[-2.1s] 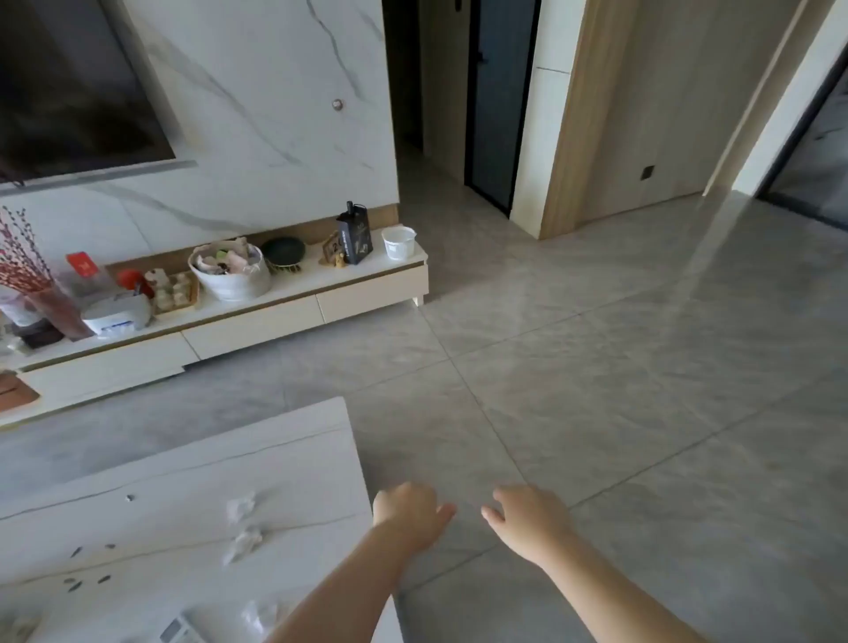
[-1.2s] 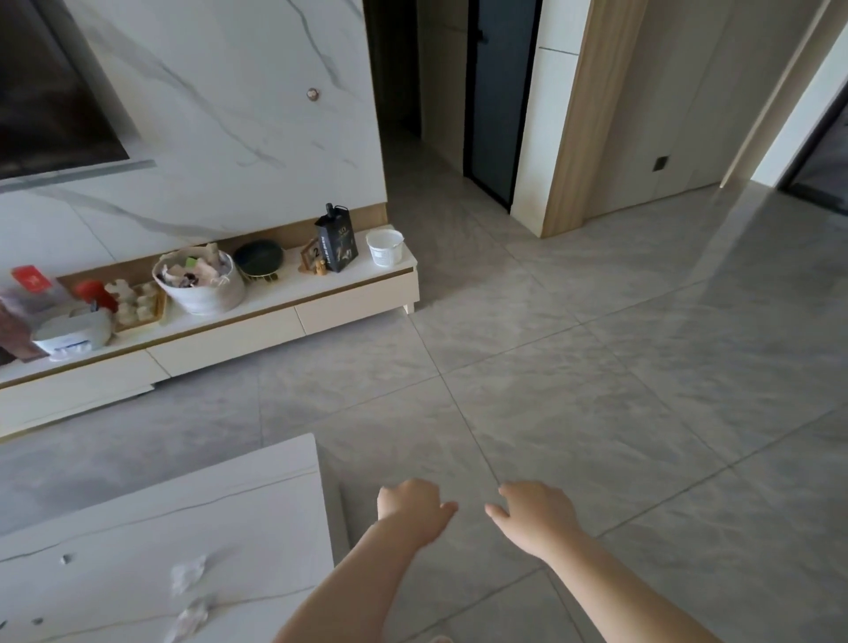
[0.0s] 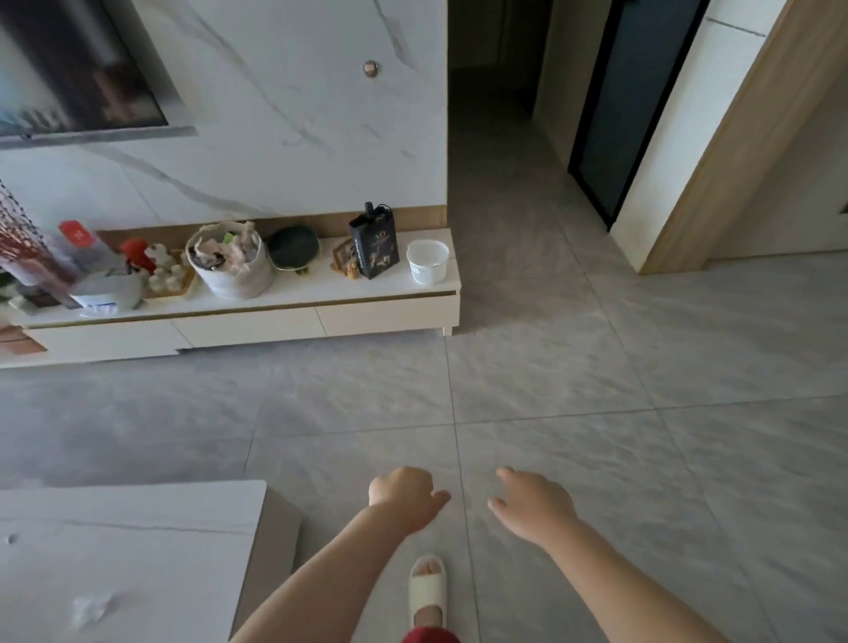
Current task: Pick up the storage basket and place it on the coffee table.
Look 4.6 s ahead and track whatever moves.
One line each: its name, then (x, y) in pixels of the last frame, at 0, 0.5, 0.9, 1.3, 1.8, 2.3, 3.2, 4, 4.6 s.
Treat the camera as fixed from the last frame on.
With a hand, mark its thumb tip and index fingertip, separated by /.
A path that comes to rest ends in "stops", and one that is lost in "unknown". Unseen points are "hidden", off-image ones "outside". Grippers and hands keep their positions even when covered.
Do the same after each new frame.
white plastic basket: (428, 261) (428, 261) (428, 261) (428, 261) (428, 261) (428, 261) (428, 261) (430, 260) (410, 243)
left hand: (446, 488)/(427, 490) (433, 350)/(419, 357) (443, 306)/(429, 317) (470, 277)/(457, 291) (461, 258)/(450, 271) (431, 235)/(422, 249) (431, 233)/(414, 242) (417, 263)/(412, 266) (398, 250)/(395, 252)
right hand: (493, 491)/(501, 476) (473, 350)/(480, 345) (476, 304)/(482, 302) (497, 267)/(499, 267) (481, 246)/(482, 248) (456, 225)/(458, 228) (445, 230)/(446, 230) (445, 250)/(446, 250) (425, 226)/(424, 226)

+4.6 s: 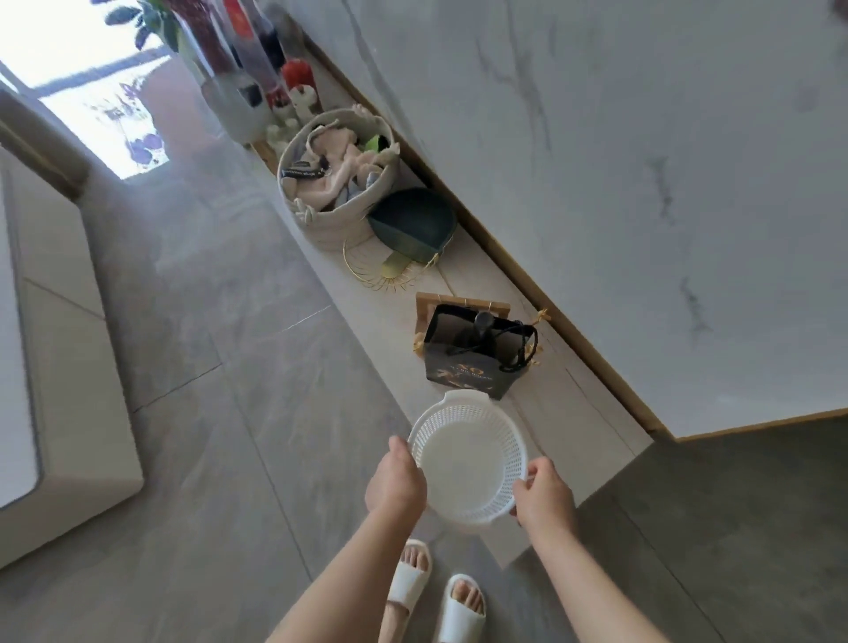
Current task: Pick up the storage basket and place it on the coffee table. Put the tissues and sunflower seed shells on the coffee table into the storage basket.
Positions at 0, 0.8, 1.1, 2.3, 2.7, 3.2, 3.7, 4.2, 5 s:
white plastic basket: (466, 459) (75, 550) outside outside outside outside outside outside outside
left hand: (406, 465)/(403, 456) outside outside outside outside outside outside outside outside
right hand: (519, 477)/(520, 476) (165, 531)/(167, 524) outside outside outside outside outside outside outside

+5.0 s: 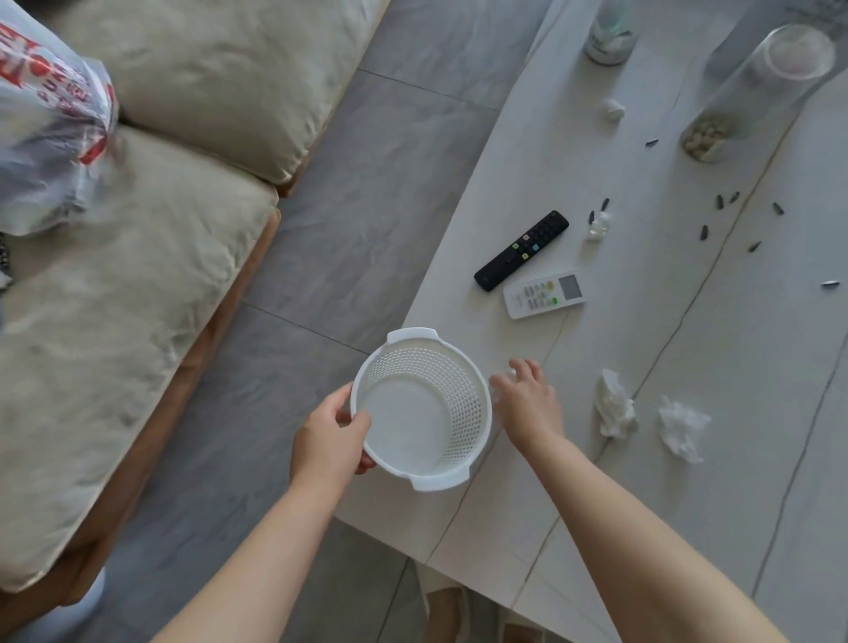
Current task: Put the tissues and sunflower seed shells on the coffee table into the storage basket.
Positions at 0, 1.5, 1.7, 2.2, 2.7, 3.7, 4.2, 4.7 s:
white plastic basket: (421, 410) (536, 403) (544, 404) (601, 414) (592, 407) (636, 364) (569, 319) (391, 268)
crumpled white tissue: (501, 382) (534, 394) (538, 394) hidden hidden hidden hidden hidden
crumpled white tissue: (613, 404) (607, 405) (622, 393) (591, 424) (579, 412) hidden hidden hidden
crumpled white tissue: (682, 428) (682, 428) (682, 428) (682, 428) (672, 422) (630, 369) hidden hidden
left hand: (361, 419)/(369, 382) (481, 402)/(482, 354) (494, 402)/(492, 354) (543, 418)/(545, 368) (537, 403)/(538, 360) (576, 370)/(581, 321) (504, 325)/(507, 275) (326, 258)/(356, 217)
right hand: (506, 399)/(495, 380) (623, 429)/(615, 409) (647, 413)/(636, 407) (667, 412)/(652, 398) (678, 444)/(678, 411) (689, 340)/(674, 326) (657, 299)/(645, 294) (538, 299)/(539, 296)

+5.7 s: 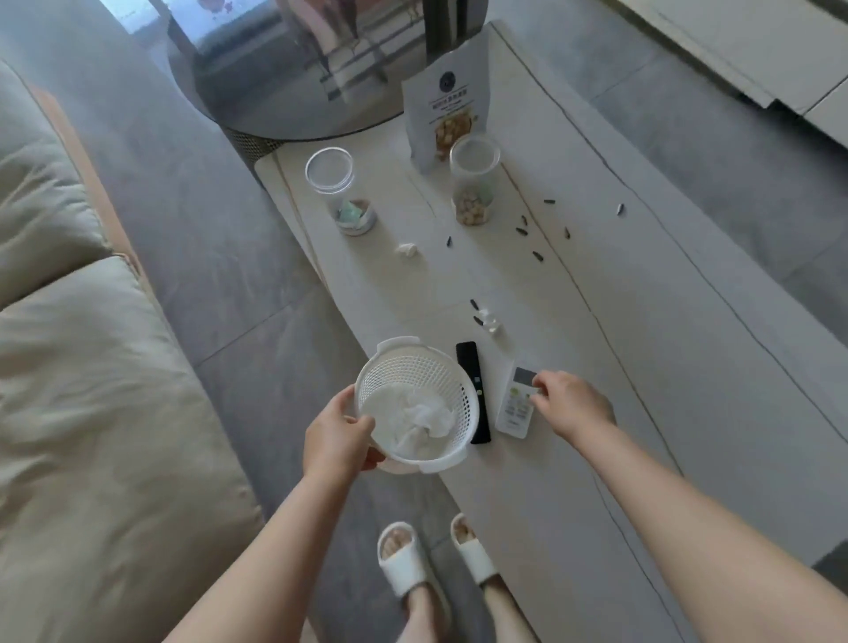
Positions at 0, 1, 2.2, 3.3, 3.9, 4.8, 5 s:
white plastic basket: (416, 404) (398, 298) (368, 275) (370, 270) (387, 276) (394, 267) (395, 263)
small white tissue wad: (489, 321) (488, 318) (381, 288) hidden hidden hidden hidden
small white tissue wad: (405, 249) (405, 249) (405, 249) (383, 251) hidden hidden hidden
sunflower seed shell: (474, 305) (474, 305) (474, 305) (474, 305) (474, 305) (468, 279) hidden
left hand: (363, 426)/(361, 385) (354, 296)/(356, 272) (327, 283)/(331, 258) (333, 277)/(332, 254) (348, 280)/(341, 261) (353, 268)/(345, 249) (354, 264)/(348, 245)
right hand: (533, 388)/(534, 379) (485, 317)/(493, 313) (429, 241)/(430, 243) (391, 238)/(395, 239) (474, 321)/(481, 318) (467, 279)/(464, 276) (453, 240)/(451, 241)

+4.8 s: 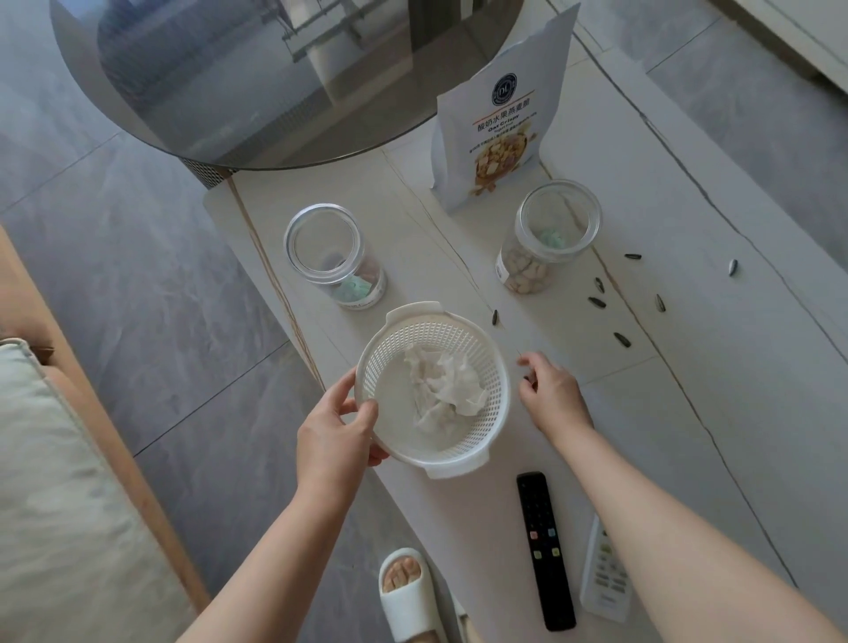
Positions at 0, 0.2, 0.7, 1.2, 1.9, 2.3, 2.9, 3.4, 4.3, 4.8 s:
white plastic basket: (432, 390) (433, 383) (440, 380) (473, 378) (498, 380) (504, 378) (546, 371) (531, 361) stops
sunflower seed shell: (494, 317) (494, 317) (515, 331) (544, 343) (572, 334) (590, 328) hidden hidden hidden hidden
left hand: (371, 397)/(355, 361) (372, 391)/(358, 354) (378, 387)/(365, 349) (410, 384)/(397, 345) (434, 384)/(422, 343) (439, 383)/(427, 343) (486, 369)/(477, 328) (467, 352)/(479, 319) (477, 349)/(454, 313) (654, 296)/(636, 289)
right hand: (528, 379)/(521, 369) (506, 321)/(500, 319) (519, 331)/(518, 332) (545, 346)/(547, 347) (547, 351)/(544, 356) (590, 332)/(588, 330) (650, 316)/(641, 299) (598, 282)/(601, 254) (687, 278)/(706, 260) (670, 335)/(665, 306)

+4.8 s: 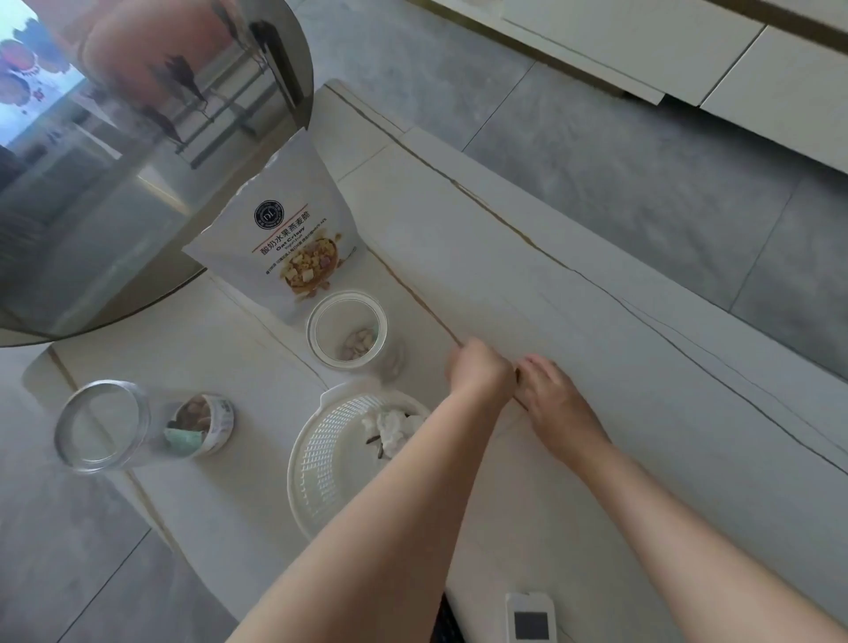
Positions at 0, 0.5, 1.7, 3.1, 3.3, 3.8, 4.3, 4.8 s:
left hand: (486, 365)/(477, 356) (481, 413)/(475, 389) (499, 466)/(509, 444) (468, 442)/(477, 415) (486, 441)/(487, 408) (487, 423)/(494, 402) (500, 423)/(506, 424) (468, 454)/(480, 443)
right hand: (528, 389)/(519, 358) (525, 394)/(504, 375) (516, 455)/(503, 444) (540, 448)/(536, 427) (533, 456)/(528, 436) (515, 430)/(513, 426) (529, 429)/(524, 427) (510, 441)/(498, 434)

